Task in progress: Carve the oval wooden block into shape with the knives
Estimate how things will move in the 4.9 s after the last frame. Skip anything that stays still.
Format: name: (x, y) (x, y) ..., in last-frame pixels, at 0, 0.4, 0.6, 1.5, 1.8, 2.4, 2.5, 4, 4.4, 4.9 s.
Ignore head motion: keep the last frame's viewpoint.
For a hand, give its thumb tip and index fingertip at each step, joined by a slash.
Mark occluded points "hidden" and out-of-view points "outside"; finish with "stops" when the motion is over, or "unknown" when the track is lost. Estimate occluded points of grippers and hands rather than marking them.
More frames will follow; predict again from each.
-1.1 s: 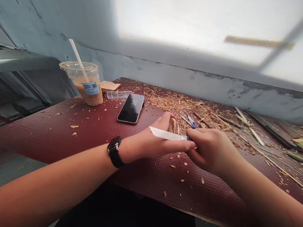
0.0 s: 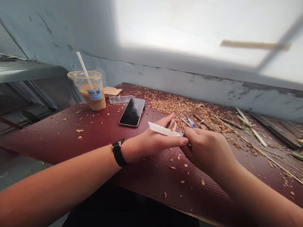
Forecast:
oval wooden block: (172, 126) (174, 132) (172, 129) (170, 130) (177, 129) (173, 135) (174, 133) (176, 137) (175, 135) (175, 134)
yellow and black utility knife: (181, 135) (180, 139) (179, 135) (184, 132) (193, 117) (183, 130) (182, 130) (181, 131) (180, 129) (181, 131)
left hand: (190, 141)/(178, 115) (191, 145)/(186, 133) (190, 139)/(183, 130) (189, 145)/(180, 122) (182, 129)/(175, 119) (185, 137)/(187, 120) (188, 138)/(189, 118) (192, 131)/(190, 134) (189, 127)/(182, 134) (195, 133)/(189, 136)
right hand: (183, 139)/(190, 143) (187, 138)/(188, 141) (186, 136)/(189, 141) (177, 143)/(179, 146) (189, 125)/(193, 134) (185, 132)/(190, 136) (182, 135)/(187, 136) (188, 133)/(188, 135) (185, 133)/(187, 137) (191, 132)/(189, 135)

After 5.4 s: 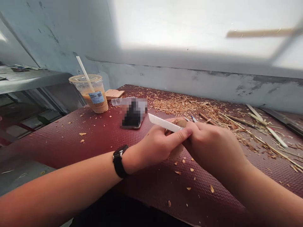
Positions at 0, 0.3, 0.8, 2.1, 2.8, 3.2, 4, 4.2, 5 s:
oval wooden block: (177, 138) (177, 135) (175, 129) (179, 148) (180, 146) (182, 147) (182, 145) (182, 144) (181, 141)
yellow and black utility knife: (182, 131) (185, 131) (182, 127) (238, 118) (195, 127) (191, 131) (188, 130) stops
left hand: (197, 129)/(187, 137) (197, 133)/(192, 141) (193, 125)/(183, 135) (182, 148)/(200, 137) (191, 128)/(200, 119) (190, 131)/(195, 121) unknown
right hand: (188, 133)/(191, 137) (192, 133)/(193, 136) (188, 130)/(192, 136) (208, 114)/(216, 133) (189, 133)/(193, 130) (188, 135)/(197, 137) (193, 135)/(196, 139) (189, 134)/(196, 139) (195, 135)/(196, 139)

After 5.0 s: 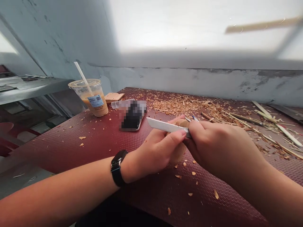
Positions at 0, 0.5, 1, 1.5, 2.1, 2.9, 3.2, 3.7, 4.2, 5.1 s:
oval wooden block: (179, 143) (176, 141) (177, 147) (172, 154) (171, 148) (180, 122) (175, 127) (165, 117) (168, 124) (168, 122)
yellow and black utility knife: (186, 132) (210, 117) (209, 124) (207, 131) (205, 132) (210, 124) (194, 130) (195, 127) (185, 135) (185, 133)
left hand: (188, 130)/(192, 139) (169, 105)/(199, 129) (172, 116)/(189, 133) (176, 127)/(185, 140) (174, 115)/(181, 137) (176, 127)/(174, 106) (190, 152)/(182, 113) (183, 138)/(165, 102) (190, 147)/(174, 129) (194, 142)/(176, 123)
right hand: (195, 136)/(196, 140) (194, 125)/(206, 148) (186, 132)/(202, 151) (192, 131)/(196, 142) (188, 135)/(192, 138) (191, 135)/(199, 135) (178, 147)/(179, 144) (188, 134)/(195, 137) (185, 139)/(195, 143) (190, 137)/(199, 143)

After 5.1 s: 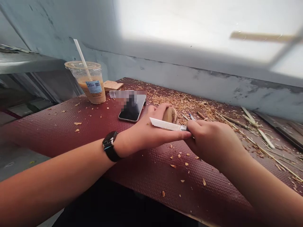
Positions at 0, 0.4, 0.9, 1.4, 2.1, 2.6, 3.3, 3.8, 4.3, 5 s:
oval wooden block: (169, 116) (169, 116) (171, 119) (170, 122) (179, 125) (177, 125) (175, 127) (176, 127) (175, 124) (170, 123)
yellow and black utility knife: (183, 128) (183, 126) (182, 129) (183, 125) (179, 133) (178, 132) (178, 129) (178, 128) (177, 130) (182, 122)
left hand: (193, 135)/(176, 118) (190, 131)/(172, 123) (191, 133)/(174, 125) (195, 135)/(178, 126) (194, 155)/(192, 121) (197, 147)/(184, 135) (196, 137)/(187, 127) (200, 135)/(181, 139) (198, 136)/(183, 134) (195, 129)/(178, 128)
right hand: (187, 132)/(194, 137) (190, 130)/(194, 135) (182, 134)/(190, 139) (182, 132)/(189, 136) (178, 144)/(181, 140) (184, 135)/(184, 135) (182, 133)/(186, 135) (188, 131)/(188, 135) (185, 132)/(189, 137) (189, 127)/(191, 132)

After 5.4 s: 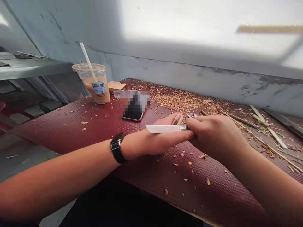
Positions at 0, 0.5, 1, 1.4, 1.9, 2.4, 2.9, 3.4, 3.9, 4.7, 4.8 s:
oval wooden block: (178, 121) (174, 122) (177, 118) (174, 117) (177, 120) (173, 115) (176, 119) (174, 114) (174, 115) (178, 119) (177, 117)
yellow and black utility knife: (183, 127) (184, 119) (183, 126) (183, 119) (183, 126) (184, 122) (183, 124) (183, 121) (185, 121) (183, 125) (183, 122)
left hand: (201, 130)/(184, 135) (195, 126)/(182, 126) (195, 132)/(183, 125) (193, 125)/(181, 121) (193, 132)/(181, 127) (192, 130)/(181, 120) (195, 129)/(181, 126) (194, 128)/(182, 118) (196, 127)/(180, 124) (195, 132)/(184, 126) (194, 129)/(184, 122)
right hand: (193, 129)/(196, 135) (190, 125)/(194, 129) (193, 128)/(194, 132) (187, 123)/(192, 127) (193, 127)/(196, 132) (191, 127)/(193, 130) (192, 126)/(195, 131) (190, 125)/(192, 129) (195, 124)/(195, 128) (191, 126)/(194, 130) (191, 125)/(194, 128)

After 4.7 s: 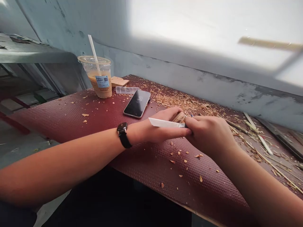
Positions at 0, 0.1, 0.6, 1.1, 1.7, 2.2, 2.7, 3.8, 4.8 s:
oval wooden block: (179, 119) (177, 116) (175, 112) (178, 118) (177, 112) (176, 113) (178, 113) (176, 112) (178, 119)
yellow and black utility knife: (182, 125) (183, 122) (182, 121) (183, 126) (183, 120) (183, 121) (184, 122) (185, 120) (211, 114)
left hand: (194, 132)/(183, 126) (193, 129)/(184, 122) (196, 127)/(178, 120) (193, 134)/(183, 123) (196, 126)/(182, 117) (194, 126)/(181, 117) (199, 129)/(182, 119) (197, 126)/(177, 120) (187, 138)/(180, 105)
right hand: (189, 127)/(192, 131) (189, 126)/(192, 129) (184, 126)/(189, 129) (191, 128)/(193, 131) (187, 124)/(192, 128) (189, 125)/(191, 129) (187, 127)/(192, 130) (185, 125)/(193, 129) (196, 114)/(203, 124)

